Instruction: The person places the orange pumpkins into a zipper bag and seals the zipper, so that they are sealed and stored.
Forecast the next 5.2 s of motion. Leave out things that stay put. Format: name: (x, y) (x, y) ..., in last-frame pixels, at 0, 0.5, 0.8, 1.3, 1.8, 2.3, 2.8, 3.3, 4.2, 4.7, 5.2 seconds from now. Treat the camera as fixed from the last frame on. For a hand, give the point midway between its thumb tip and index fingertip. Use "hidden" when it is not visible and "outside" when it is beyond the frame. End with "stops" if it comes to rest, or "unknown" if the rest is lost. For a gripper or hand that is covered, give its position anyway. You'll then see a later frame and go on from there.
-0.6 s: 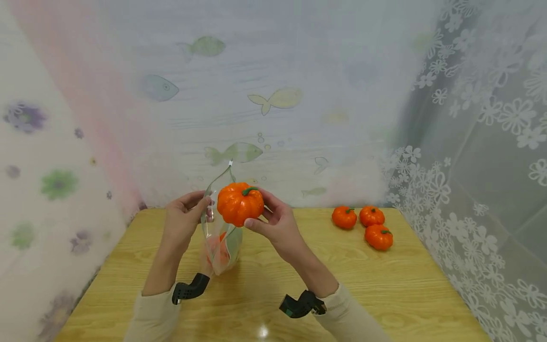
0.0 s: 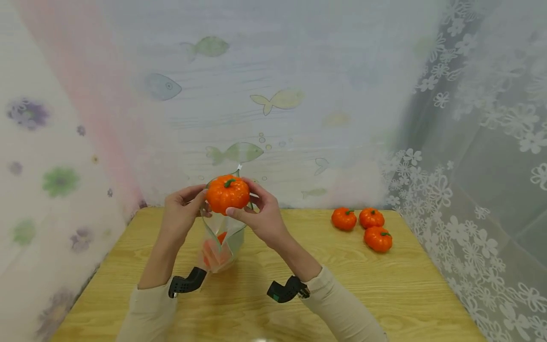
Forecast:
small orange pumpkin: (228, 195) (236, 200) (233, 202) (240, 212) (232, 211) (230, 208) (216, 228) (214, 232) stops
small orange pumpkin: (378, 239) (378, 239) (378, 239) (378, 239) (378, 239) (378, 239) (378, 239) (378, 239) (378, 239) (380, 237) (393, 226)
left hand: (208, 189) (213, 187) (216, 186) (216, 189) (214, 191) (210, 189) (204, 186) (203, 184) (202, 190) (201, 190) (198, 194)
right hand: (231, 192) (234, 198) (230, 201) (234, 211) (227, 210) (225, 206) (225, 202) (249, 196) (377, 230) (384, 236) (390, 222)

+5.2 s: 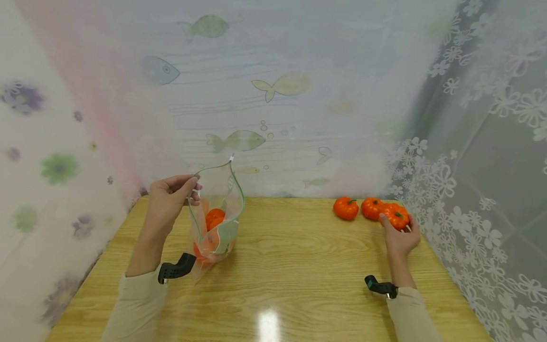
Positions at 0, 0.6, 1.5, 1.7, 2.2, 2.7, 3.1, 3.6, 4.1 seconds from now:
clear zipper bag with green trim: (216, 216) (219, 222) (216, 227) stops
small orange pumpkin: (214, 220) (216, 227) (214, 224) (215, 223) (213, 234) (212, 234) hidden hidden hidden
small orange pumpkin: (394, 217) (322, 218) (223, 196) (219, 193) (226, 199) (227, 200) (229, 211) (212, 225) (208, 226)
right hand: (391, 212) (318, 213) (232, 189) (227, 185) (228, 191) (226, 194) (224, 197) (224, 199) (271, 199)

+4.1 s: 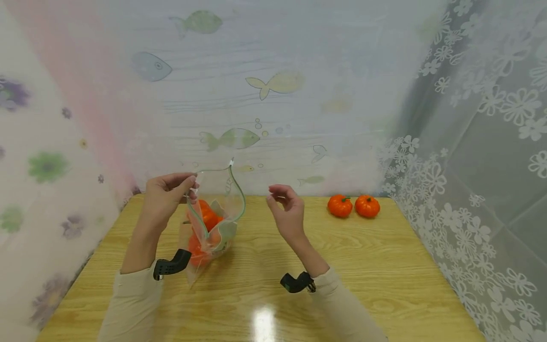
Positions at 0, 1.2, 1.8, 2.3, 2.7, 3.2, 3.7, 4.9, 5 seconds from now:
clear zipper bag with green trim: (214, 220) (212, 222) (220, 244) (221, 244) (221, 245) (221, 243) (223, 245) (214, 248) (213, 248)
small orange pumpkin: (203, 215) (205, 219) (212, 242) (212, 243) (211, 243) (211, 242) (213, 245) (198, 245) (198, 245)
small orange pumpkin: (340, 206) (340, 206) (350, 213) (351, 213) (342, 214) (325, 224) (297, 241) (229, 219) (229, 218)
left hand: (195, 177) (193, 185) (197, 204) (197, 203) (195, 203) (197, 200) (198, 203) (195, 200) (197, 199)
right hand: (266, 193) (343, 208) (344, 210) (343, 211) (334, 210) (316, 218) (286, 232) (223, 211) (223, 211)

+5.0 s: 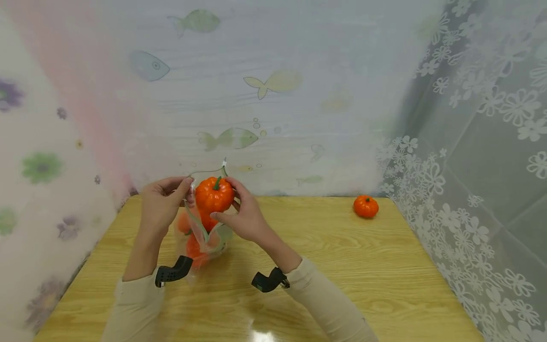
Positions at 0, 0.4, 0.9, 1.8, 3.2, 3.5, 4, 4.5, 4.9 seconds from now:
clear zipper bag with green trim: (203, 226) (205, 228) (204, 228) (205, 222) (192, 224) (193, 228) (195, 230) (194, 232) (195, 240)
small orange pumpkin: (215, 196) (215, 194) (213, 190) (207, 206) (191, 211) (192, 216) (195, 220) (194, 223) (193, 230)
left hand: (191, 181) (197, 178) (197, 178) (182, 174) (165, 182) (166, 187) (169, 196) (168, 199) (167, 206)
right hand: (216, 194) (213, 193) (211, 190) (253, 187) (373, 214) (368, 210) (369, 207) (366, 208) (360, 208)

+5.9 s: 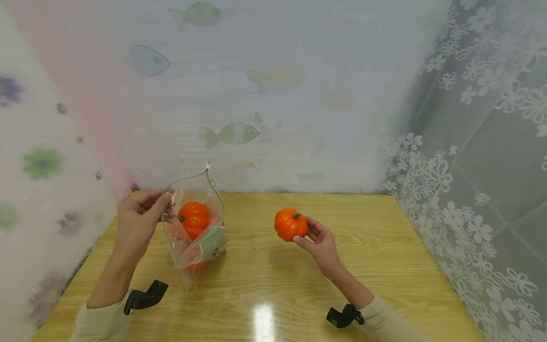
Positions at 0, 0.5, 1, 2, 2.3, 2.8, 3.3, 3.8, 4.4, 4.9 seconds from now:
clear zipper bag with green trim: (195, 227) (196, 226) (197, 230) (201, 227) (203, 231) (205, 231) (203, 231) (201, 227) (199, 223) (206, 240)
small orange pumpkin: (193, 219) (194, 217) (190, 217) (208, 216) (209, 219) (213, 221) (212, 221) (209, 220) (202, 222) (207, 245)
small orange pumpkin: (291, 225) (248, 231) (213, 218) (212, 185) (217, 185) (213, 189) (211, 193) (210, 195) (202, 194) (207, 213)
left hand: (171, 195) (174, 195) (176, 197) (192, 180) (194, 182) (195, 180) (192, 179) (192, 176) (182, 177) (186, 199)
right hand: (295, 227) (254, 231) (223, 215) (212, 184) (215, 185) (209, 186) (208, 193) (202, 192) (229, 168) (238, 184)

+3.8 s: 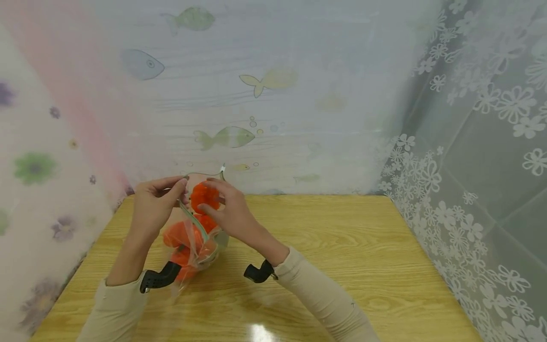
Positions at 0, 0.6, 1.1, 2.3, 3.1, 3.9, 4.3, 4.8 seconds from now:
clear zipper bag with green trim: (196, 230) (194, 226) (201, 243) (197, 243) (203, 242) (240, 297) (244, 297) (246, 299)
small orange pumpkin: (203, 223) (197, 225) (202, 248) (195, 256) (197, 264) hidden hidden hidden
small orange pumpkin: (205, 199) (197, 197) (202, 216) (204, 223) (228, 233) (270, 294) (274, 294) (277, 297)
left hand: (186, 180) (177, 181) (180, 202) (176, 206) (150, 259) (165, 270) (171, 268) (173, 270)
right hand: (197, 195) (223, 171) (233, 187) (221, 198) (242, 195) (288, 220) (294, 223) (294, 230)

